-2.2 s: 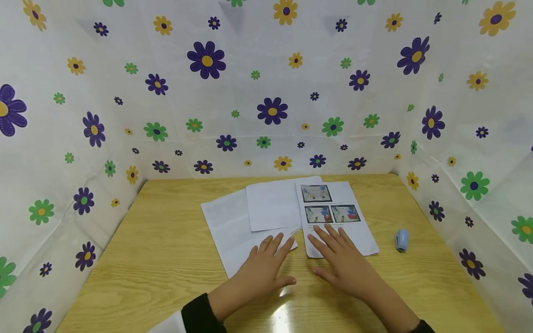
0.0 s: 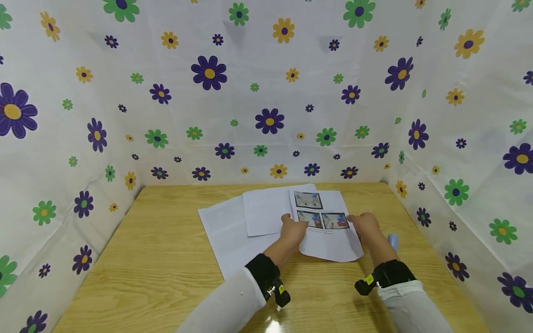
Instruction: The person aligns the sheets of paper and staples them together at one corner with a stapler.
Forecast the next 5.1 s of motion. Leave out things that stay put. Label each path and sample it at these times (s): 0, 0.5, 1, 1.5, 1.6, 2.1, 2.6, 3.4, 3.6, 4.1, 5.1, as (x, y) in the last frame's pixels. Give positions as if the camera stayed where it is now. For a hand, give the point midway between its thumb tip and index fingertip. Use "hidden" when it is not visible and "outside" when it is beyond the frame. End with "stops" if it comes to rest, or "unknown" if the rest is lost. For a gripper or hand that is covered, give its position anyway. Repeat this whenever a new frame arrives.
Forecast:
sheet of paper printed with three photos: (325, 223) (324, 221) (321, 218) (305, 224) (301, 228) (291, 244) (287, 251) (287, 260) stops
left hand: (288, 216) (290, 221) (281, 219) (259, 224) (256, 227) (247, 243) (246, 250) (243, 258) (242, 260) (243, 260) (240, 212)
right hand: (342, 215) (338, 215) (339, 215) (323, 222) (320, 225) (312, 242) (308, 247) (307, 255) (308, 256) (310, 254) (323, 211)

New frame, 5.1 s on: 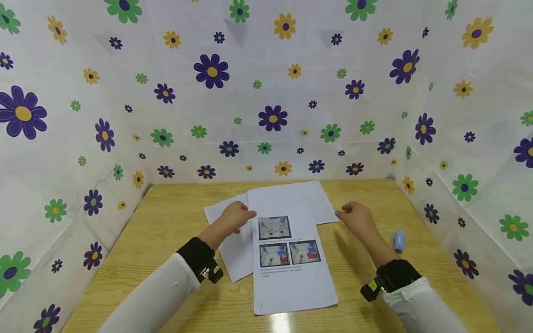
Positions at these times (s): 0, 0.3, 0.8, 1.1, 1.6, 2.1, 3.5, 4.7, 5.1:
blank white sheet of paper: (291, 201) (291, 201) (291, 201) (285, 203) (285, 204) (287, 203) (292, 171) (285, 198) (287, 213)
left hand: (244, 209) (244, 202) (245, 196) (247, 200) (249, 199) (244, 194) (247, 172) (261, 168) (265, 184)
right hand: (327, 208) (322, 205) (325, 206) (323, 207) (319, 208) (324, 208) (330, 179) (325, 182) (319, 184)

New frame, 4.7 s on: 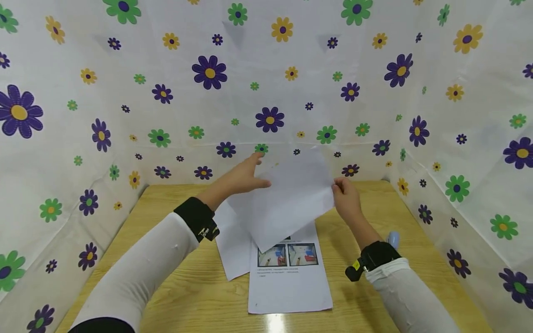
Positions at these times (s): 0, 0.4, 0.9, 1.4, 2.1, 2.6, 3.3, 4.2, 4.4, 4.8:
blank white sheet of paper: (281, 194) (278, 207) (283, 183) (286, 195) (285, 213) (282, 229) (284, 247) (285, 256) stops
left hand: (258, 168) (262, 185) (257, 175) (258, 188) (248, 199) (246, 214) (246, 230) (248, 243) stops
right hand: (321, 183) (315, 185) (320, 174) (300, 186) (299, 199) (297, 214) (297, 232) (302, 242) stops

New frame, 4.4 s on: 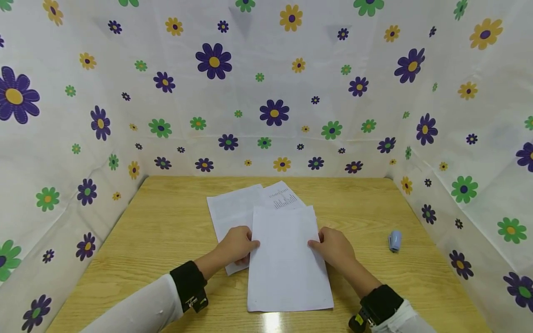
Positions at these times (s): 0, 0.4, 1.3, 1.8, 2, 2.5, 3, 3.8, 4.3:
creased white sheet with faint print showing through: (237, 216) (237, 216) (237, 216) (237, 216) (237, 216) (237, 216) (237, 216) (237, 216) (229, 229)
left hand: (248, 239) (245, 240) (249, 240) (251, 240) (249, 237) (225, 225) (211, 221) (210, 218) (217, 222)
right hand: (304, 239) (304, 236) (305, 230) (308, 230) (309, 229) (292, 213) (265, 202) (259, 201) (258, 204)

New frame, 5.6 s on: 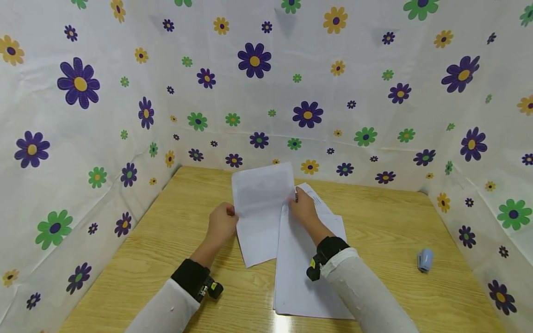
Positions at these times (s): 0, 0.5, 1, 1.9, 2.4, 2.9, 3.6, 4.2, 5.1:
creased white sheet with faint print showing through: (264, 212) (264, 206) (269, 194) (290, 176) (306, 186) (314, 210) (318, 235) (318, 247) (317, 253)
left hand: (230, 211) (228, 202) (229, 188) (246, 175) (259, 180) (268, 196) (272, 218) (273, 231) (271, 235)
right hand: (283, 191) (285, 190) (289, 180) (311, 169) (326, 174) (333, 190) (336, 214) (334, 226) (333, 231)

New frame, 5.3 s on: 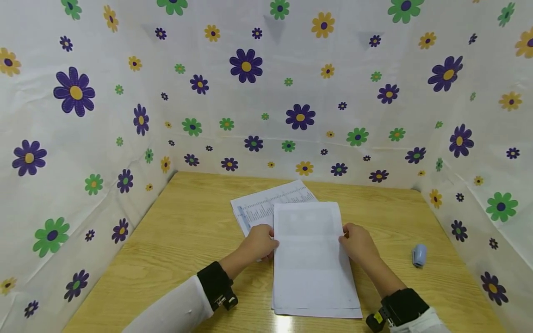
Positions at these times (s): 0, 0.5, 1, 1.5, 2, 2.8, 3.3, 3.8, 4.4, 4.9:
left hand: (267, 237) (268, 241) (268, 243) (269, 243) (270, 241) (262, 232) (251, 225) (242, 222) (238, 218) (230, 206)
right hand: (328, 230) (330, 233) (330, 236) (331, 234) (330, 234) (328, 224) (322, 211) (316, 202) stops

